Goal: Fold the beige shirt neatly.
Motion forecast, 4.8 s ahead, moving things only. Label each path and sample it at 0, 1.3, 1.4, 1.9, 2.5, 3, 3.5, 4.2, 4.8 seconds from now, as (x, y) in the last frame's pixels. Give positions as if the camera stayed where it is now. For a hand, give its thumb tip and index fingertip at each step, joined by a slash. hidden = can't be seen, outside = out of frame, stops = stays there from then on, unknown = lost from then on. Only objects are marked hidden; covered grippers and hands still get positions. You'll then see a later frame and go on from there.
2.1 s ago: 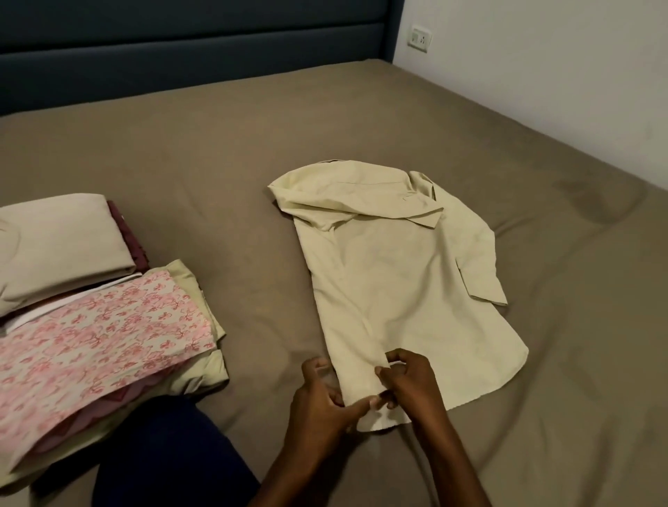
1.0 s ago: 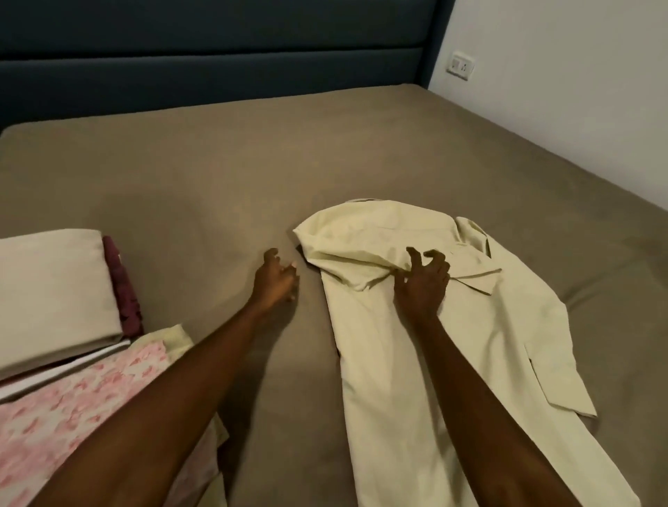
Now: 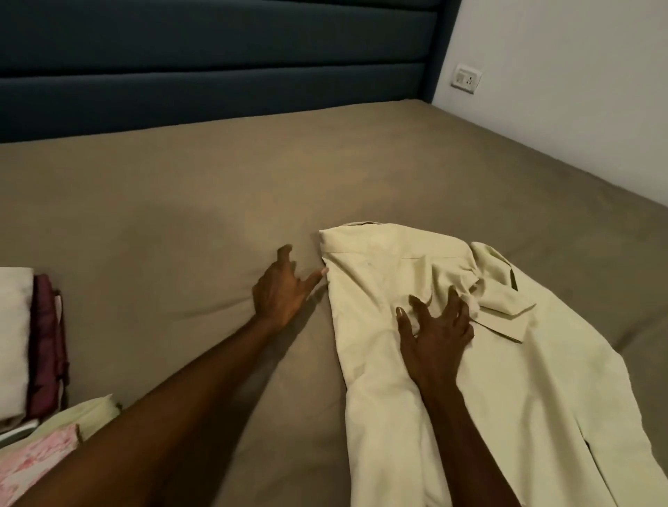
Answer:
beige button-up shirt: (480, 371) (490, 485) (497, 501) (500, 500) (493, 494) (479, 475) (482, 487) (482, 441) (482, 441)
left hand: (325, 267)/(290, 248) outside/(337, 493) outside outside outside outside outside (382, 390)/(369, 341) (379, 301)/(354, 277)
right hand: (399, 312)/(410, 302) outside outside outside outside outside outside outside/(417, 447) (399, 506)/(417, 445)

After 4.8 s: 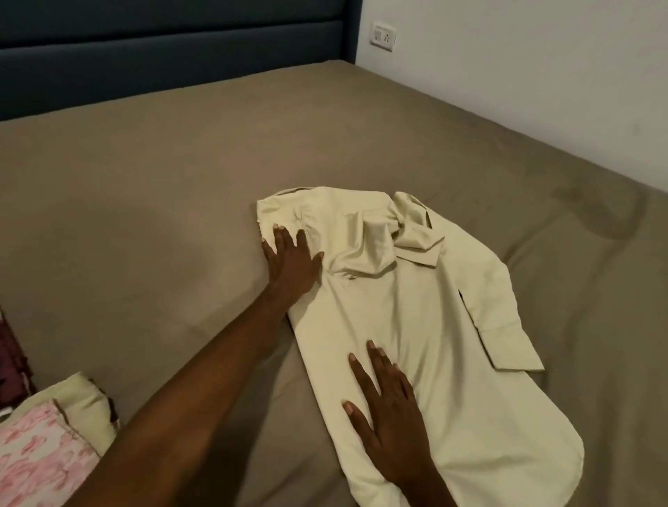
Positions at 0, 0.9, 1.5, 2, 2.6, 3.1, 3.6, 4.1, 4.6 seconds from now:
beige button-up shirt: (407, 345) (400, 332) (421, 358) (413, 385) (417, 389) (405, 365) (404, 346) (403, 366) (418, 367)
left hand: (319, 254)/(295, 237) (340, 351)/(303, 309) (313, 354)/(298, 337) (350, 430)/(328, 448) (339, 455)/(325, 454) (320, 289)/(283, 277) (284, 250)/(283, 256) (297, 357)/(276, 333) (396, 370)/(372, 354)
right hand: (348, 400)/(357, 355) (435, 247)/(434, 248) (395, 428)/(366, 411) outside outside/(419, 485) (365, 482)/(376, 412) (360, 483)/(371, 409) (466, 391)/(472, 357) (543, 329)/(535, 320)

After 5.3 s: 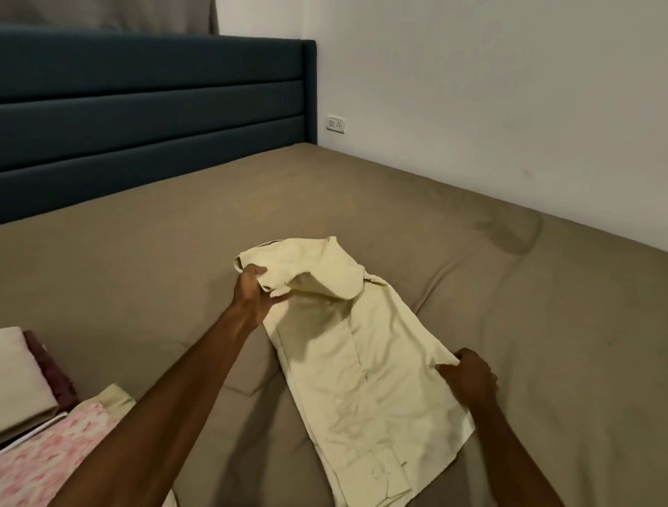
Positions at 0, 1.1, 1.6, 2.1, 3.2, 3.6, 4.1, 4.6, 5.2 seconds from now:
beige button-up shirt: (360, 361) (331, 363) (338, 360) (332, 356) (328, 358) (312, 331) stops
left hand: (262, 273)/(278, 269) (156, 217)/(170, 206) (166, 248)/(189, 238) (167, 191)/(186, 180) (137, 352)/(106, 356) (271, 316)/(279, 298) (326, 267)/(315, 250) (319, 325)/(303, 308) (179, 344)/(145, 336)
right hand: (438, 369)/(449, 365) (397, 383)/(396, 379) (355, 391)/(371, 376) (386, 365)/(386, 365) (353, 357)/(361, 331) (334, 322)/(343, 299) (337, 328)/(343, 302) (337, 326)/(346, 307) (402, 417)/(416, 381)

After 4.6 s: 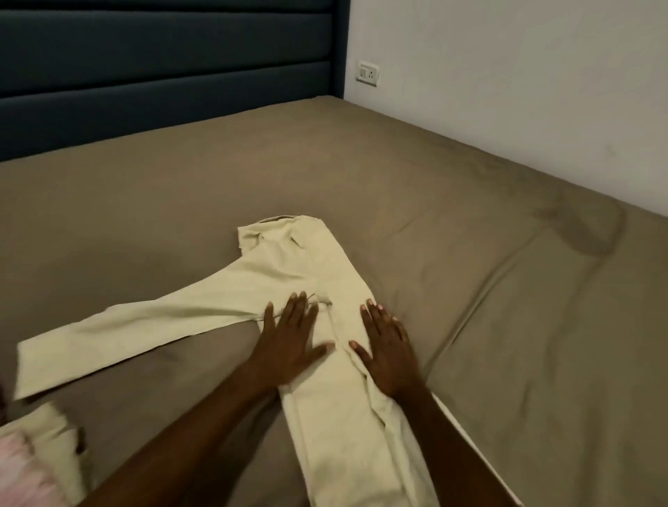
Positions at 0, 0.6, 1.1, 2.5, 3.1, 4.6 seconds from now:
beige button-up shirt: (334, 361) (334, 361) (364, 371) (357, 406) (365, 433) (334, 379)
left hand: (332, 339)/(313, 308) (138, 356)/(94, 340) (78, 353)/(35, 363) outside/(330, 489) outside/(364, 487) (289, 466)/(286, 438)
right hand: (355, 339)/(368, 311) (441, 495)/(460, 435) (389, 452)/(410, 409) (471, 498)/(492, 478) (500, 484)/(488, 440) (414, 433)/(410, 428)

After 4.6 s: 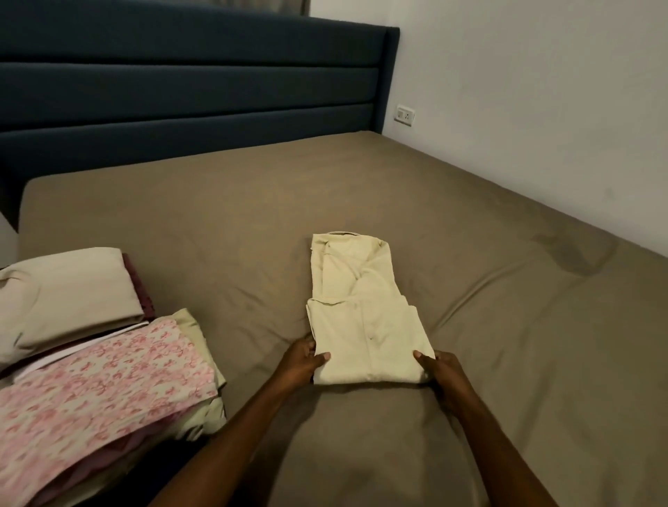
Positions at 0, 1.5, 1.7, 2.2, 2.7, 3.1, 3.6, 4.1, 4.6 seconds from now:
beige button-up shirt: (363, 314) (375, 410) stops
left hand: (331, 359)/(328, 351) (314, 383)/(322, 398) (315, 382)/(310, 406) (325, 378)/(313, 378) (343, 401)/(323, 379) (308, 371)/(307, 369) (313, 440)/(317, 393) (318, 438)/(320, 394) (322, 441)/(332, 399)
right hand: (413, 358)/(411, 359) (433, 403)/(434, 404) (430, 400)/(434, 395) (381, 336)/(397, 316) (401, 349)/(408, 332) (394, 398)/(393, 369) (456, 451)/(447, 416) (439, 444)/(436, 404) (443, 455)/(439, 408)

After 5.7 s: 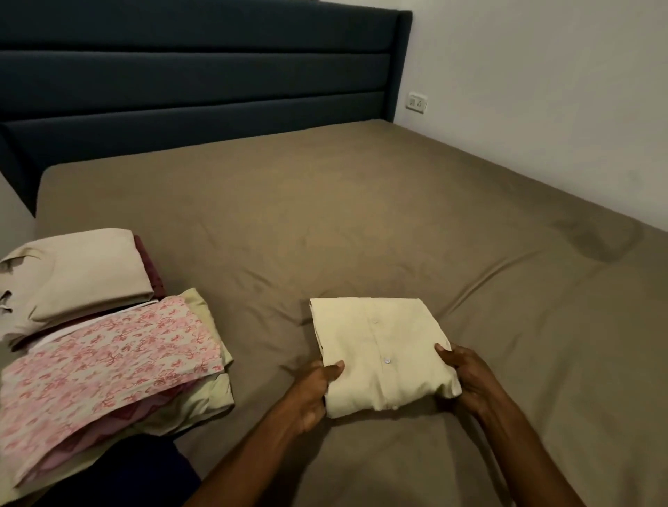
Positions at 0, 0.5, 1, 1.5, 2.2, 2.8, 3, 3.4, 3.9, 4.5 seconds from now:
beige button-up shirt: (382, 353) (379, 366) (375, 378) (373, 378) (375, 385) (370, 389) (370, 389) (375, 381) (377, 395) (382, 421)
left hand: (345, 367)/(350, 363) (325, 361)/(317, 373) (311, 366)/(306, 378) (312, 369)/(306, 375) (306, 374)/(302, 385) (365, 386)/(355, 354) (368, 420)/(354, 355) (324, 440)/(323, 420) (390, 281)/(377, 268) (380, 413)/(362, 379)
right hand: (434, 349)/(423, 349) (431, 375)/(427, 381) (433, 395)/(455, 397) (432, 403)/(430, 419) (448, 407)/(450, 413) (375, 383)/(384, 353) (367, 416)/(383, 362) (375, 447)/(377, 403) (445, 378)/(425, 357) (388, 394)/(386, 361)

